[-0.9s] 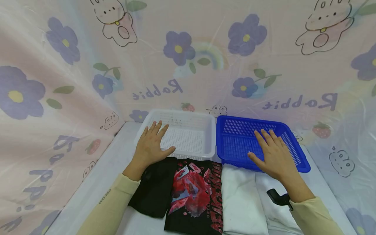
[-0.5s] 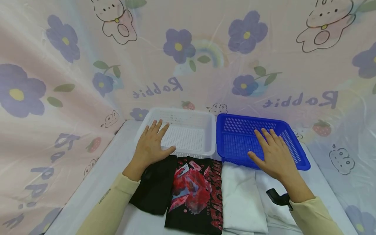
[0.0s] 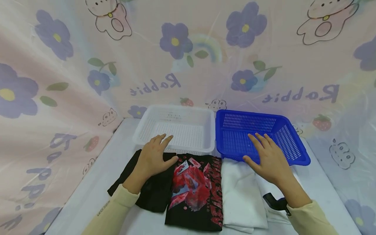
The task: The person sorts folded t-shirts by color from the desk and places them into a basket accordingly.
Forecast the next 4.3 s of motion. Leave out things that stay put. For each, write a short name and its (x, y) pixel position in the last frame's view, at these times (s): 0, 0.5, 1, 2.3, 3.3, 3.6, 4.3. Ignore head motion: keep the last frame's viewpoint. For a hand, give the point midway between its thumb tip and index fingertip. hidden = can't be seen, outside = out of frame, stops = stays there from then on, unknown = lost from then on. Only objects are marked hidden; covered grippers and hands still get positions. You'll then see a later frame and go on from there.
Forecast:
left hand: (176, 147) (179, 161) (180, 172) (183, 178) (184, 179) (184, 179) (187, 179)
right hand: (248, 147) (237, 162) (227, 175) (214, 183) (207, 183) stops

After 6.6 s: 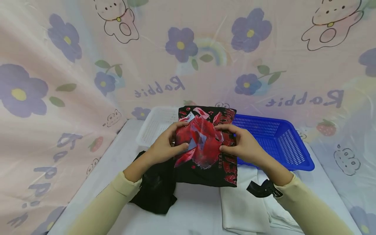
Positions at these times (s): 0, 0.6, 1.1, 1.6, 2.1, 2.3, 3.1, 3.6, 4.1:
black t-shirt with red print: (205, 144) (197, 117) (189, 125) (186, 129) stops
left hand: (191, 135) (184, 108) (180, 116) (178, 123) (178, 125) (176, 125) (175, 130) (171, 125) (161, 128)
right hand: (219, 139) (206, 112) (198, 119) (195, 127) (196, 128) (195, 129) (196, 134) stops

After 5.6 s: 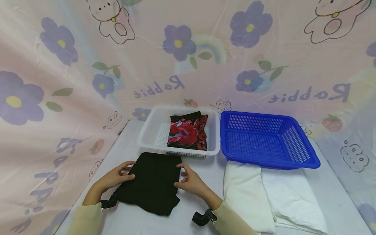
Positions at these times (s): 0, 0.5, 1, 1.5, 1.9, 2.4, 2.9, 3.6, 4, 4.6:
left hand: (135, 170) (140, 173) (144, 174) (147, 173) (145, 174) (146, 178) (139, 180) (137, 181) (144, 179) (147, 181)
right hand: (177, 177) (171, 179) (167, 180) (164, 180) (165, 185) (164, 186) (167, 189) (166, 188) (163, 186) (167, 188)

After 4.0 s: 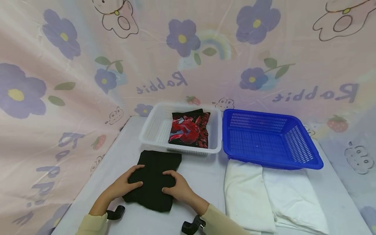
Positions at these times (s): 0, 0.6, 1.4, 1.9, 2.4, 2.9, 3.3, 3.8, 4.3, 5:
plain black t-shirt: (153, 180) (157, 184) (174, 156) (184, 132) (187, 124) (189, 127) (187, 129) stops
left hand: (145, 175) (148, 178) (162, 155) (173, 130) (179, 120) (182, 125) (180, 130) (177, 130) stops
right hand: (163, 183) (167, 185) (189, 158) (198, 132) (200, 121) (200, 126) (200, 130) (201, 131) (200, 134) (202, 134)

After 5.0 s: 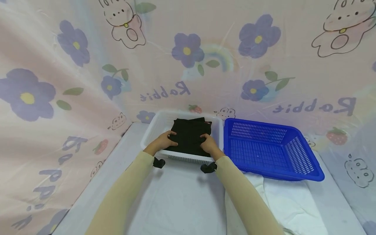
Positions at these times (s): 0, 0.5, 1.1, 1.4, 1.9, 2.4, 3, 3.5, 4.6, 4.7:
folded white t-shirt: (235, 211) (235, 211) (235, 211) (235, 211) (235, 211) (235, 211) (235, 211) (241, 199) stops
left hand: (178, 139) (178, 139) (179, 134) (186, 136) (206, 149) (225, 176) (230, 190) (234, 195) (239, 197) (239, 197)
right hand: (203, 142) (205, 141) (203, 136) (206, 139) (222, 147) (241, 164) (257, 186) (255, 193) stops

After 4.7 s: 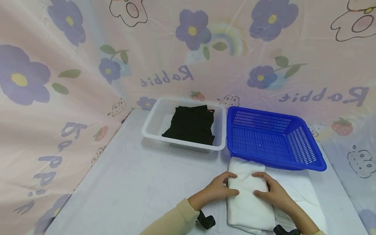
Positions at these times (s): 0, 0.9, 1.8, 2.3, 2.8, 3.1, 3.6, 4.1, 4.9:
folded white t-shirt: (248, 194) (241, 198) (250, 189) (261, 173) (272, 148) (267, 135) (260, 126) (253, 126) (252, 131)
left hand: (240, 187) (236, 194) (242, 186) (251, 169) (258, 142) (256, 128) (250, 122) (245, 124) (241, 131)
right hand: (255, 184) (249, 193) (258, 186) (269, 170) (276, 144) (274, 129) (265, 119) (259, 122) (256, 131)

